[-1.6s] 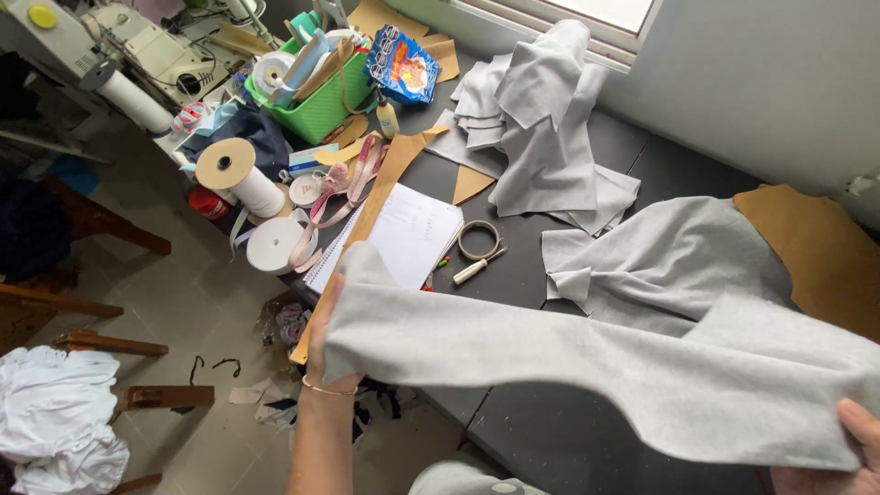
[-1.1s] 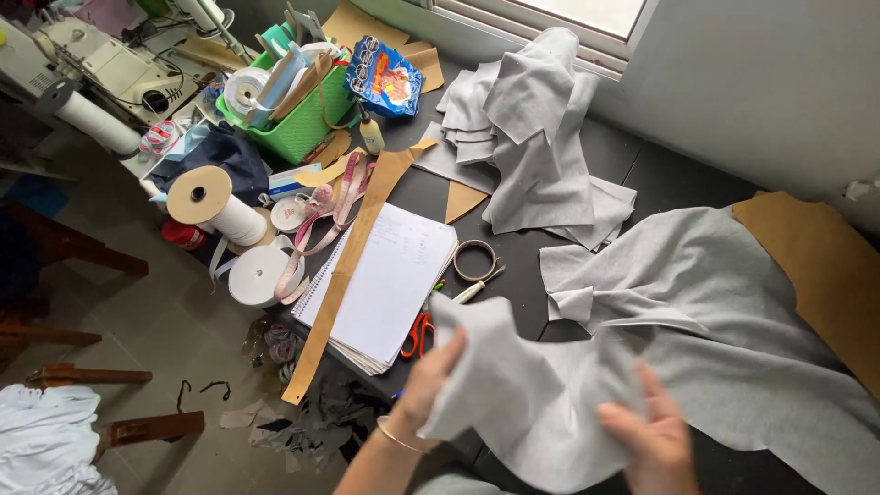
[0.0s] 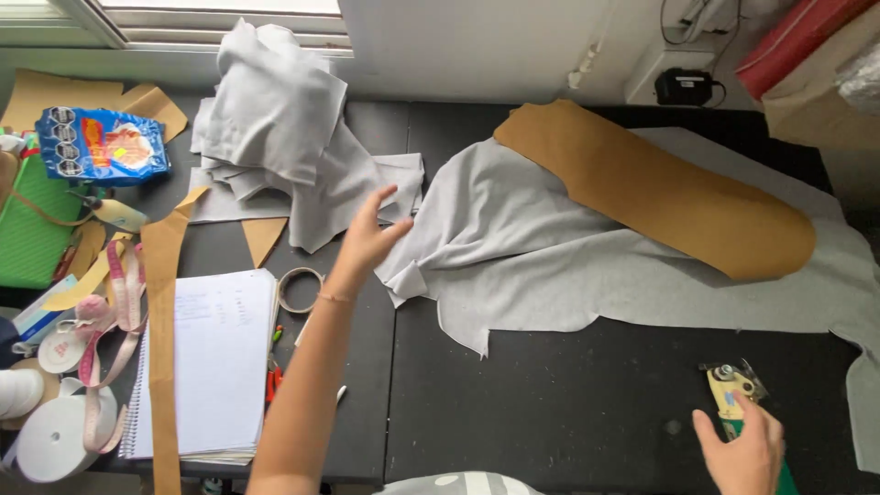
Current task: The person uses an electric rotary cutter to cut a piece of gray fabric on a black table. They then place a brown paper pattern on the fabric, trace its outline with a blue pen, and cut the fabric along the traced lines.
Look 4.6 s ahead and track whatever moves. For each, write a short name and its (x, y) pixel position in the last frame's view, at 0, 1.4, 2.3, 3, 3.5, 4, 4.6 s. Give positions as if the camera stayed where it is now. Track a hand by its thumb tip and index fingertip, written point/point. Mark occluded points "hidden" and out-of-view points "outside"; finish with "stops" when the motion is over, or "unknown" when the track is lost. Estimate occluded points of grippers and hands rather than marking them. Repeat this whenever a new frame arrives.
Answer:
large gray fabric sheet: (619, 261) (668, 284) (614, 288) (645, 231) (638, 226) (568, 216) (593, 170)
large brown paper pattern: (653, 190) (653, 190) (656, 192) (608, 338) (611, 291) stops
green electric rotary cutter: (743, 424) (657, 451) stops
left hand: (403, 222)/(390, 188) (480, 327)/(491, 320) (432, 257)/(405, 246) (375, 259)/(371, 246) (510, 172)/(485, 166) (399, 110)/(388, 112) (495, 208)/(491, 173)
right hand: (690, 412)/(728, 397) (872, 381)/outside (733, 242)/(724, 230) (690, 291)/(682, 286) (772, 211)/(802, 191) (796, 170)/(802, 177) (699, 196)/(698, 182)

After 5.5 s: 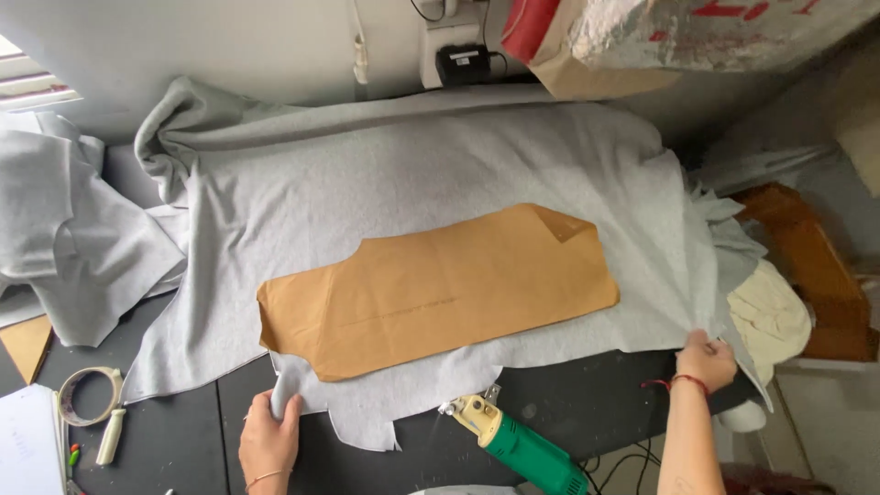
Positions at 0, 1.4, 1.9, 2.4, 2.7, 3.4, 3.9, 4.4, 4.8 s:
large gray fabric sheet: (426, 206) (390, 222) (391, 213) (423, 223) stops
large brown paper pattern: (440, 292) (440, 292) (440, 292) (473, 295) (473, 307) (469, 312) (453, 312) stops
green electric rotary cutter: (512, 443) (501, 470) stops
left hand: (294, 403)/(280, 402) (202, 393)/(187, 387) (150, 381)/(135, 359) (276, 358)/(274, 345) (275, 368)/(271, 370) (272, 373)/(254, 374) (317, 375)/(312, 342) (295, 369)/(303, 335) (286, 365)/(301, 322)
right hand: (705, 335)/(700, 357) outside/(497, 445) (565, 350)/(569, 338) (612, 303)/(626, 303) (615, 318)/(630, 302) (610, 323)/(623, 309) (605, 321)/(619, 311) (616, 329)/(619, 316) (616, 338)/(623, 329)

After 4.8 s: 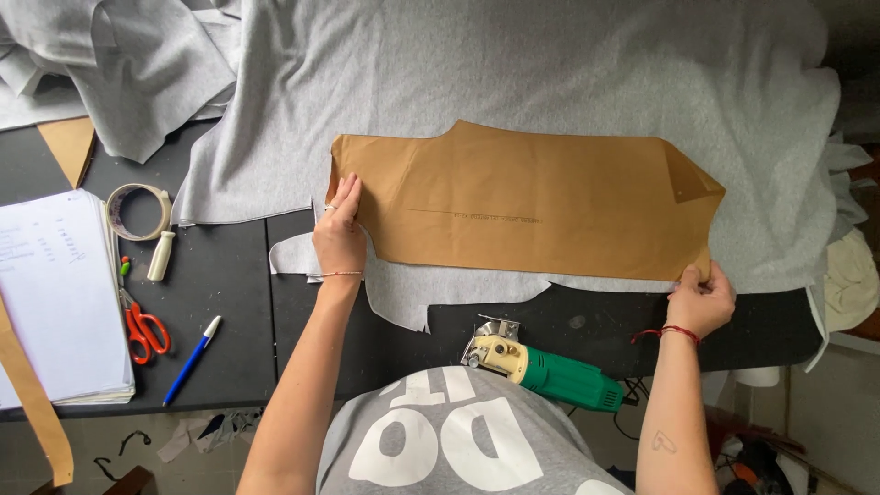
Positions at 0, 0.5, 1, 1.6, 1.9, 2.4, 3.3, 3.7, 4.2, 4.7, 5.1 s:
blue pen with white cap: (193, 360) (193, 360) (193, 360) (193, 360) (193, 360) (193, 360) (193, 360) (193, 360) (198, 361) (259, 207) (359, 155)
left hand: (339, 223)/(360, 180) (378, 248)/(399, 218) (397, 257)/(416, 246) (399, 258)/(410, 245) (406, 238)/(392, 197) (412, 229)/(344, 183) (406, 227)/(347, 187) (405, 232)/(346, 190) (408, 230)/(350, 186) (411, 233)/(360, 190) (406, 230)/(349, 188)
right hand: (694, 270)/(706, 262) (696, 272)/(707, 263) (699, 270)/(706, 257) (695, 264)/(703, 251) (694, 263)/(701, 250) (698, 264)/(707, 254) (691, 264)/(704, 259) (666, 254)/(670, 236) (212, 351)/(192, 333) (261, 216)/(255, 208) (336, 165)/(338, 162)

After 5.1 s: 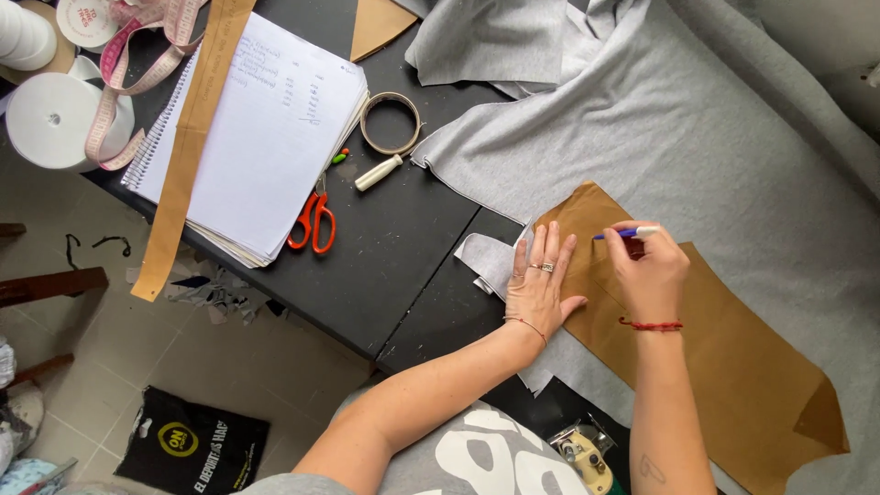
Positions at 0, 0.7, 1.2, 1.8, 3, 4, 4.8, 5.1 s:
blue pen with white cap: (626, 232) (594, 205) (657, 178) (672, 230) (879, 396) outside outside outside
left hand: (585, 303)/(572, 239) (585, 302)/(571, 241) (588, 289)/(575, 243) (589, 268)/(600, 206) (680, 327)/(684, 312) (793, 466)/(853, 448) outside/(878, 440) (787, 485)/(845, 439)
right hand: (607, 229)/(614, 229) (555, 211)/(556, 208) (620, 174)/(622, 173) (641, 212)/(644, 211) (839, 365)/(841, 366) outside outside outside

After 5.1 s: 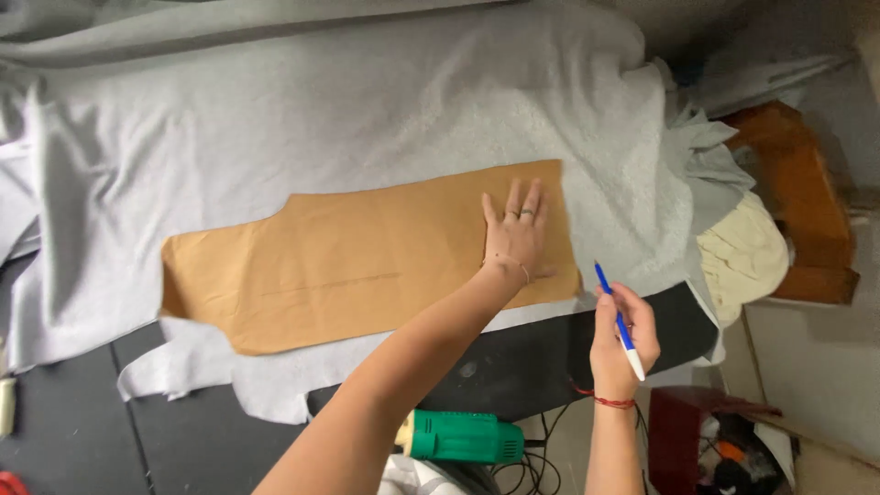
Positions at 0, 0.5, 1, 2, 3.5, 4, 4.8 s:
blue pen with white cap: (619, 320) (320, 299) (247, 284) (409, 301) (602, 285) (308, 335) (550, 279)
left hand: (549, 272)/(543, 197) (173, 298)/(172, 296) (167, 303)/(165, 298) (216, 359)/(199, 352) (164, 333)/(123, 321) (232, 358)/(235, 352) (232, 363)/(239, 357)
right hand: (600, 296)/(606, 286) (245, 327)/(236, 316) (166, 322)/(160, 318) (338, 330)/(329, 305) (573, 286)/(582, 276) (239, 384)/(233, 373) (506, 316)/(505, 306)

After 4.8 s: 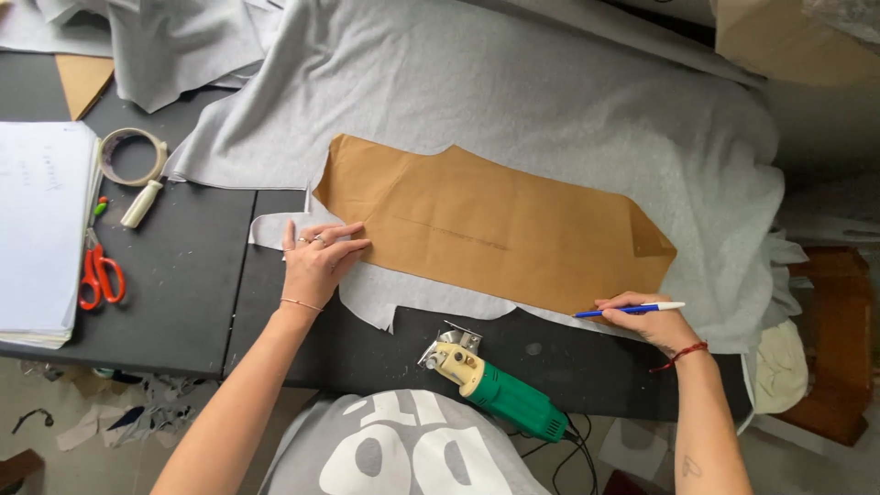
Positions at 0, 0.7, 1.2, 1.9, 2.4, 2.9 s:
large brown paper pattern: (502, 231) (502, 231) (510, 234) outside outside outside
blue pen with white cap: (630, 309) (703, 315) (661, 275) stops
left hand: (357, 250)/(366, 247) (373, 258)/(368, 250) (367, 242)/(345, 254) outside/(571, 473) outside outside
right hand: (599, 317)/(599, 309) (688, 327)/(716, 336) (640, 289)/(666, 301) outside outside outside

